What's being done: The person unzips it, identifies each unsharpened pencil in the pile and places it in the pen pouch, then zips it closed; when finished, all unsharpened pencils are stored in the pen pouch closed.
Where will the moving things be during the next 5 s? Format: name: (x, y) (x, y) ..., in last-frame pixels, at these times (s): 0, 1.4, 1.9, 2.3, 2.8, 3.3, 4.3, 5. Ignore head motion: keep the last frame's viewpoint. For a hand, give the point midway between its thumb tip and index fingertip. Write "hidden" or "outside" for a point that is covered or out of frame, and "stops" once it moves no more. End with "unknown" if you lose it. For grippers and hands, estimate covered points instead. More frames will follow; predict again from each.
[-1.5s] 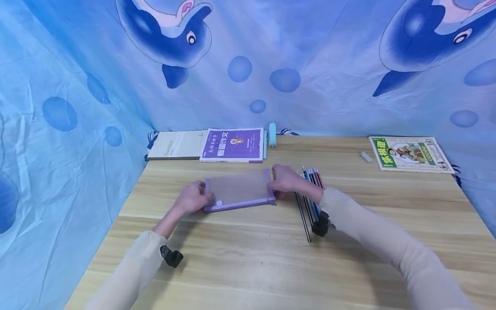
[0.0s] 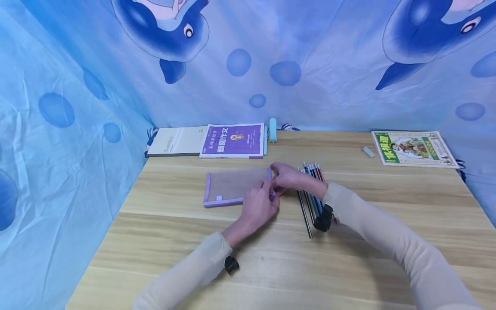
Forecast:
purple mesh pen pouch: (239, 187) (239, 185) (238, 185) (241, 185) (242, 185) (242, 188) (242, 190) (243, 199)
left hand: (272, 194) (264, 202) (263, 200) (246, 201) (202, 208) (215, 204) (241, 206) (240, 191)
right hand: (267, 175) (267, 177) (266, 180) (268, 181) (270, 180) (269, 181) (268, 181) (293, 188)

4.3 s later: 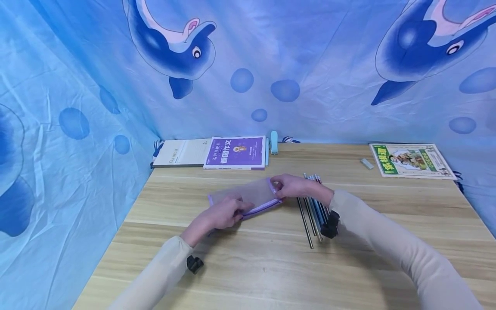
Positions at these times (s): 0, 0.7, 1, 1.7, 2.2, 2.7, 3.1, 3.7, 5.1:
black pencil: (305, 220) (305, 220) (304, 219) (294, 216) (268, 198) (257, 195) (254, 199) hidden hidden
dark striped pencil: (308, 211) (308, 211) (308, 211) (308, 211) (308, 211) (308, 211) (308, 211) (308, 211) (295, 211)
left hand: (243, 214) (243, 199) (242, 198) (244, 198) (245, 196) stops
right hand: (269, 190) (293, 196) (297, 206) (284, 198) (268, 182) (256, 186) (254, 188) (295, 194) (289, 201)

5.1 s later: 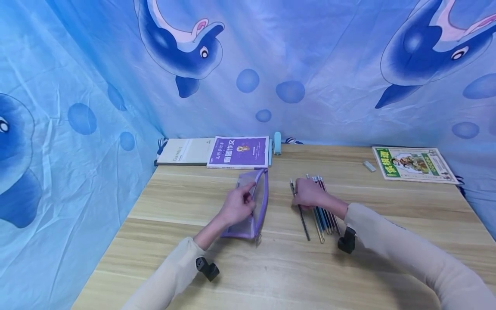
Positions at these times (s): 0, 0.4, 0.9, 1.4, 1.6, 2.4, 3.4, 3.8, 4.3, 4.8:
dark striped pencil: (300, 211) (282, 200) (264, 193) (260, 194) (259, 195) hidden hidden hidden hidden hidden
pale yellow pencil: (314, 214) (314, 214) (314, 214) (314, 214) (314, 214) (314, 214) (307, 215) (287, 203) (269, 194) (264, 196)
right hand: (292, 201) (279, 189) (264, 186) (259, 193) (259, 193) (303, 197) (300, 204) (285, 186) (271, 180) (263, 188)

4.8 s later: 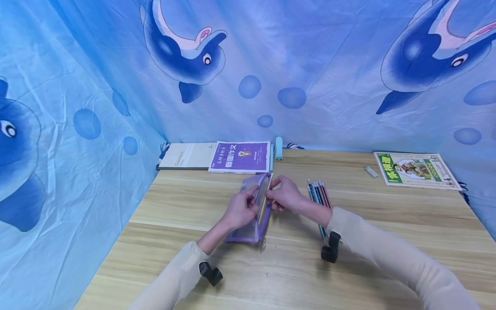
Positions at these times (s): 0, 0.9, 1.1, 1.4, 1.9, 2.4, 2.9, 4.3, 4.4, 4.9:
dark pencil with white eraser: (318, 209) (318, 209) (318, 209) (318, 209) (318, 209) (318, 209) (315, 210) (294, 201) (288, 200) (270, 198)
right hand: (265, 192) (260, 196) (259, 194) (256, 196) (286, 190) (311, 201) (313, 204) (290, 191) (286, 190) (269, 193)

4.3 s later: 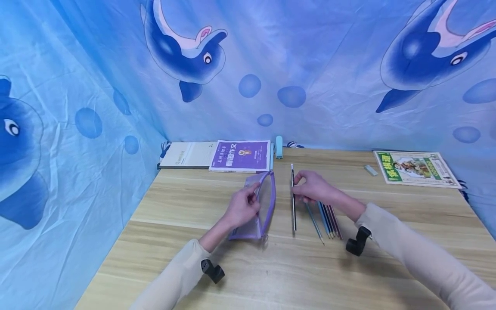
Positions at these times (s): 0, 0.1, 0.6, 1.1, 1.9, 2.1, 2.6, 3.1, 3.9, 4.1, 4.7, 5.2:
dark pencil with white eraser: (294, 199) (288, 198) (270, 196) (260, 193) hidden hidden hidden hidden hidden hidden hidden hidden
right hand: (290, 190) (286, 188) (269, 192) (264, 198) (264, 191) (283, 186) (317, 200) (326, 197) (326, 199) (326, 197) (329, 198) (328, 193)

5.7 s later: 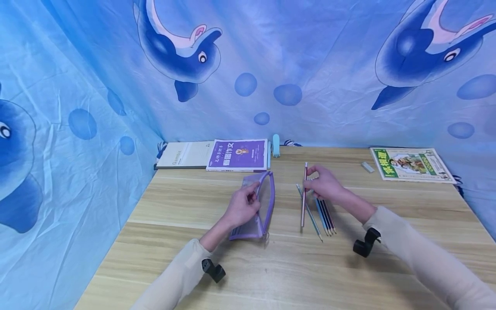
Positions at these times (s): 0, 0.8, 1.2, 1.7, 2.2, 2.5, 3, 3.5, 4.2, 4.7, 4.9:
purple mesh pen pouch: (253, 207) (253, 206) (254, 207) (253, 207) (253, 208) (256, 206) (254, 207) (253, 203) (245, 199) (253, 193) (255, 193)
red striped pencil: (304, 196) (272, 196) (263, 193) (263, 195) (263, 198) (265, 199) (258, 205) hidden hidden hidden hidden
left hand: (254, 194) (253, 194) (255, 194) (256, 194) (255, 193) (252, 192) (247, 193) (211, 208) (223, 214) (220, 222) (221, 219)
right hand: (303, 182) (272, 182) (266, 192) (261, 191) (266, 191) (278, 179) (273, 182) (272, 177) (234, 199) (208, 220) (207, 220)

